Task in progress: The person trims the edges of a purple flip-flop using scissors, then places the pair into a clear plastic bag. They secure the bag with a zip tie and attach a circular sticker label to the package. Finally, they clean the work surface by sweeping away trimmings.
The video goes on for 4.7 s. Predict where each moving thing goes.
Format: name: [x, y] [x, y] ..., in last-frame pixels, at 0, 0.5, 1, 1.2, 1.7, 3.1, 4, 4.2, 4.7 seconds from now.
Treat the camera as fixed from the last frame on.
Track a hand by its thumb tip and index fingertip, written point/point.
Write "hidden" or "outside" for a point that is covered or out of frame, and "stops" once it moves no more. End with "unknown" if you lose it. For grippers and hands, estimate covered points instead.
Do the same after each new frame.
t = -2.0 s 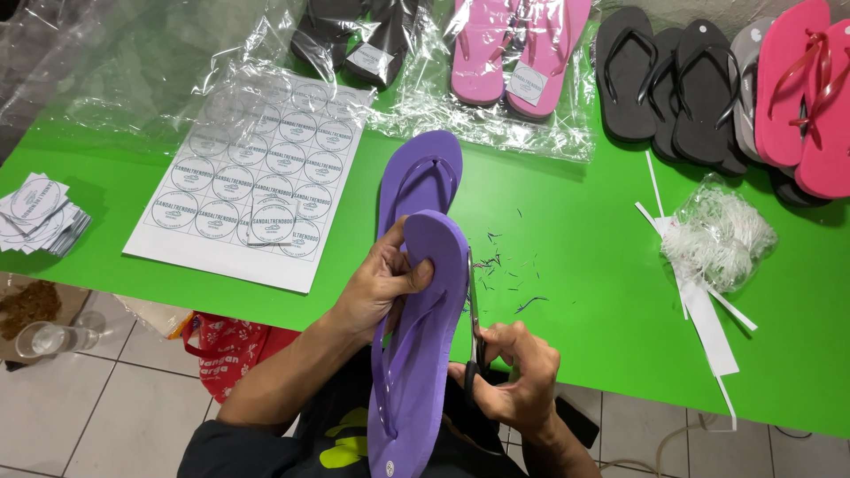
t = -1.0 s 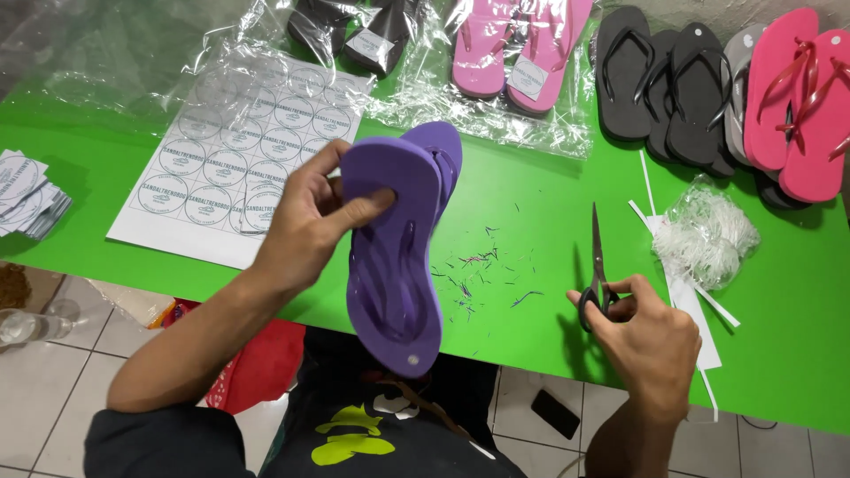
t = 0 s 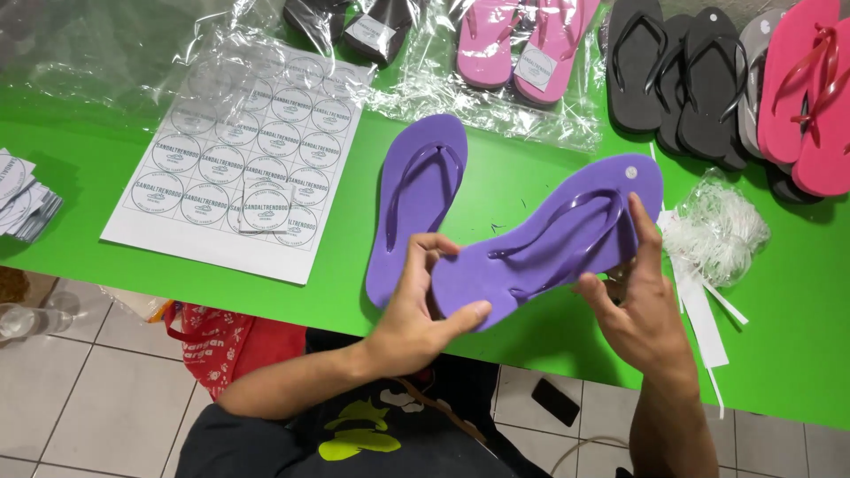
purple flip-flop with size sticker: [547, 242] [530, 230] [511, 235] stops
purple flip-flop: [414, 210] [415, 203] [441, 233] [439, 229] [452, 225] [470, 280] [476, 251] [479, 248] [483, 241]
left hand: [486, 310]/[455, 254] [412, 224]/[407, 188] [455, 282]/[434, 221] [448, 270]/[430, 215] [414, 257]/[413, 203] [444, 310]/[462, 262] [368, 219]/[462, 256] [360, 216]/[464, 252] [360, 225]/[440, 251]
right hand: [579, 273]/[636, 197] [552, 234]/[587, 166] [537, 228]/[555, 174] [539, 231]/[557, 177] [528, 250]/[535, 199] [543, 237]/[541, 197] [555, 204]/[568, 168] [559, 197]/[576, 161] [582, 196]/[588, 147]

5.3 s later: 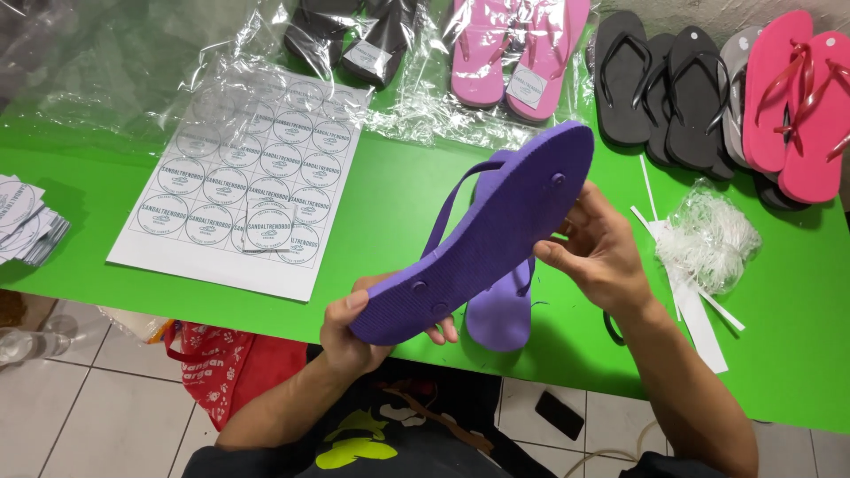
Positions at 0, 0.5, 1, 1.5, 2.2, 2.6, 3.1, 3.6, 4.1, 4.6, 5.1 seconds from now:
purple flip-flop: [478, 239] [519, 245] [518, 250] [500, 257] [466, 232] [424, 223] [425, 231] stops
thin white plastic tie: hidden hidden hidden hidden hidden hidden hidden [684, 281] [640, 259] [528, 311] [486, 253]
left hand: [366, 297]/[445, 311] [453, 359]/[461, 278] [459, 358]/[463, 282] [449, 363]/[442, 292] [445, 338]/[428, 242] [433, 303]/[409, 233] [452, 315]/[427, 238] [442, 314]/[419, 243] [437, 319]/[418, 247] [484, 320]/[491, 294] [452, 301]/[470, 283]
right hand: [537, 248]/[544, 179] [541, 327]/[673, 164] [538, 288]/[633, 165] [589, 251]/[623, 192] [599, 182]/[587, 152] [715, 218]/[683, 215] [682, 279]/[700, 267] [684, 288]/[697, 280] [686, 312]/[699, 306] [570, 341]/[575, 330] [699, 289]/[707, 284]

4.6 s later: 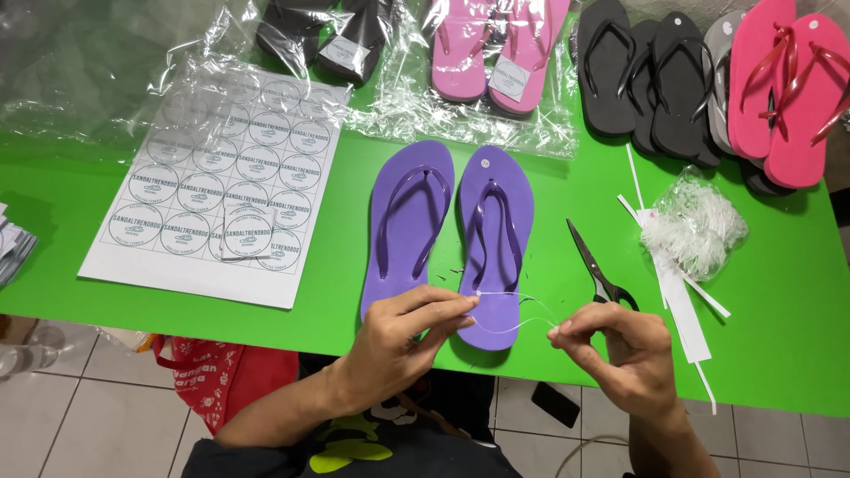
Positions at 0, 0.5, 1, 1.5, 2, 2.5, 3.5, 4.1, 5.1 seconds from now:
thin white plastic tie: [515, 313] [470, 257] [404, 225] [419, 256] [381, 227] [402, 224] [467, 216] [466, 218] [468, 226]
left hand: [470, 325]/[476, 300] [438, 307]/[454, 288] [407, 284]/[424, 251] [433, 282]/[451, 276] [363, 225]/[376, 227] [397, 219]/[409, 228] [461, 219]/[468, 210] [459, 217]/[461, 213] [461, 225]/[466, 220]
right hand: [558, 342]/[564, 331] [687, 283]/[695, 277] [688, 278]/[709, 262] [565, 284]/[576, 252] [540, 276]/[537, 259] [511, 245]/[507, 227] [489, 220]/[488, 217] [476, 220]/[481, 214] [471, 226]/[486, 226]

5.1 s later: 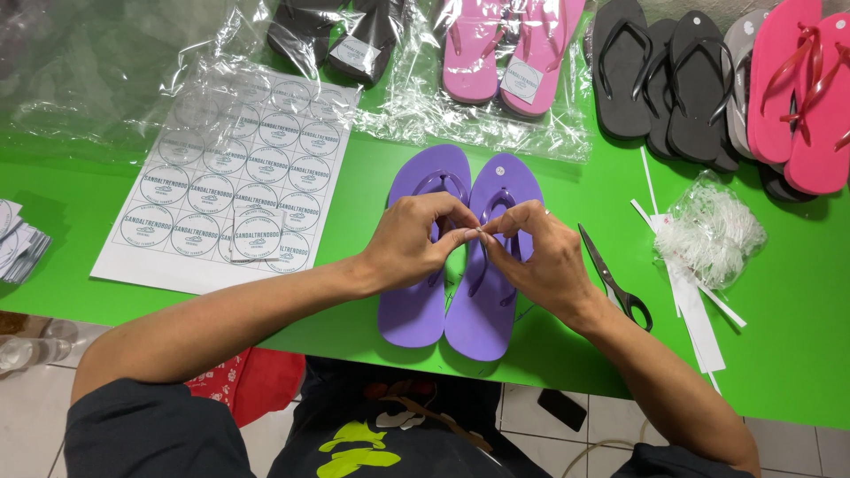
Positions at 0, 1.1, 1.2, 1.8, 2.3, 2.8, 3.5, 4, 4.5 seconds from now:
purple flip-flop with size sticker: [490, 260] [490, 260] [490, 260] [490, 260] [490, 260] [497, 263] [513, 257] [508, 260] [507, 261]
purple flip-flop: [420, 252] [420, 252] [420, 252] [420, 252] [420, 252] [427, 248] [439, 248] stops
left hand: [472, 232]/[477, 226] [474, 227]/[479, 222] [473, 226]/[478, 221] [467, 235]/[469, 236] [470, 233]/[472, 235] [439, 210]/[456, 156] [420, 214]/[433, 181] [432, 221]/[436, 177] [433, 227]/[439, 171]
right hand: [482, 232]/[498, 233] [485, 223]/[511, 220] [482, 226]/[508, 217] [479, 233]/[509, 232] [478, 224]/[479, 225] [505, 242]/[526, 198] [529, 228]/[523, 209] [500, 249]/[493, 203] [510, 214]/[510, 194]

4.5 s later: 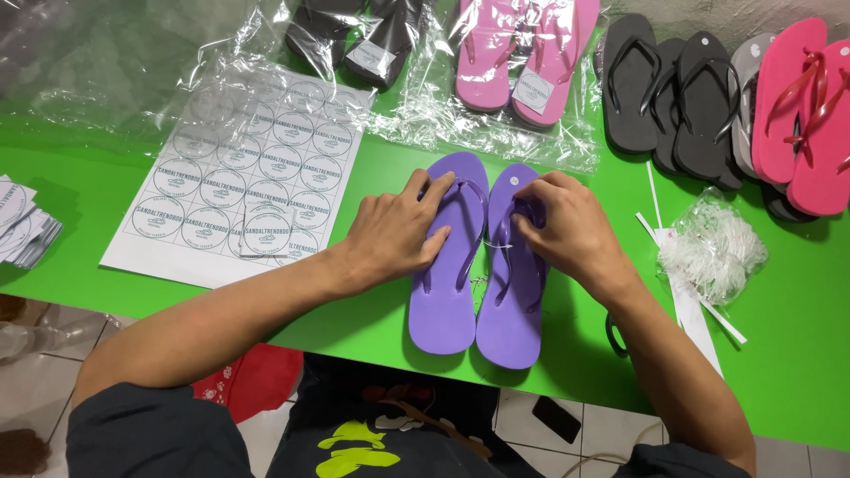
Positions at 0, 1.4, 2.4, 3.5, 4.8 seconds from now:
left hand: [442, 230]/[451, 175] [441, 228]/[445, 176] [257, 67]/[252, 55] unknown
right hand: [518, 221]/[518, 201] [535, 213]/[522, 205] [537, 219]/[530, 189] [543, 204]/[540, 174] [517, 263]/[499, 261]

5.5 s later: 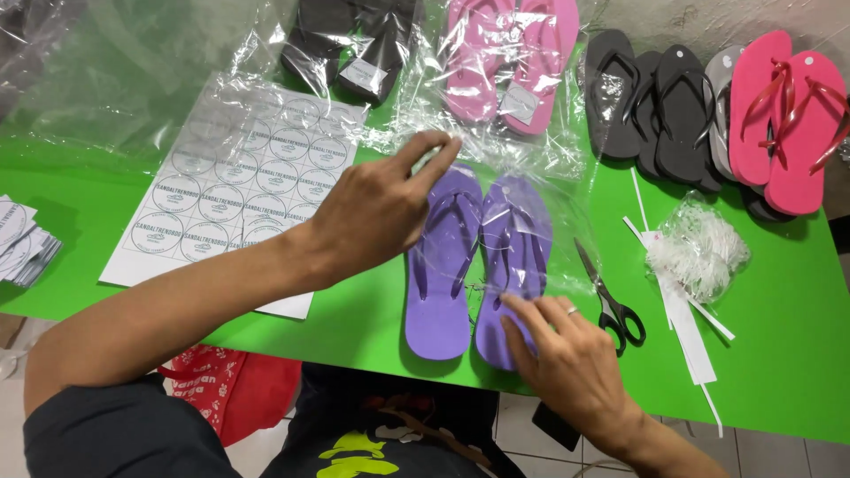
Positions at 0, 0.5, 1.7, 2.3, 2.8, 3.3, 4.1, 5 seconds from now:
purple flip-flop with size sticker: [513, 270] [511, 268] [553, 342] [534, 315] [539, 229] [542, 166] [539, 106] [547, 99]
purple flip-flop: [442, 263] [442, 260] [492, 377] [490, 349] [472, 226] [474, 159] [460, 100] [472, 97]
thin white plastic tie: hidden hidden [512, 306] [497, 268] hidden hidden hidden hidden
clear plastic bag: [505, 179] [527, 148] [510, 145] [504, 172] [503, 145] [508, 137] [509, 129] [499, 142]
left hand: [424, 191]/[452, 140] [427, 142]/[458, 88] [418, 163]/[448, 111] [417, 214]/[457, 165] [429, 248]/[491, 238] [439, 244]/[461, 221] [551, 242]/[571, 241] [423, 193]/[422, 110]
right hand: [500, 324]/[501, 299] [466, 252]/[481, 234] [536, 371]/[529, 347] [523, 320]/[512, 297] [508, 222]/[512, 205] [508, 160]/[515, 145] [493, 103]/[500, 87] [511, 97]/[512, 73]

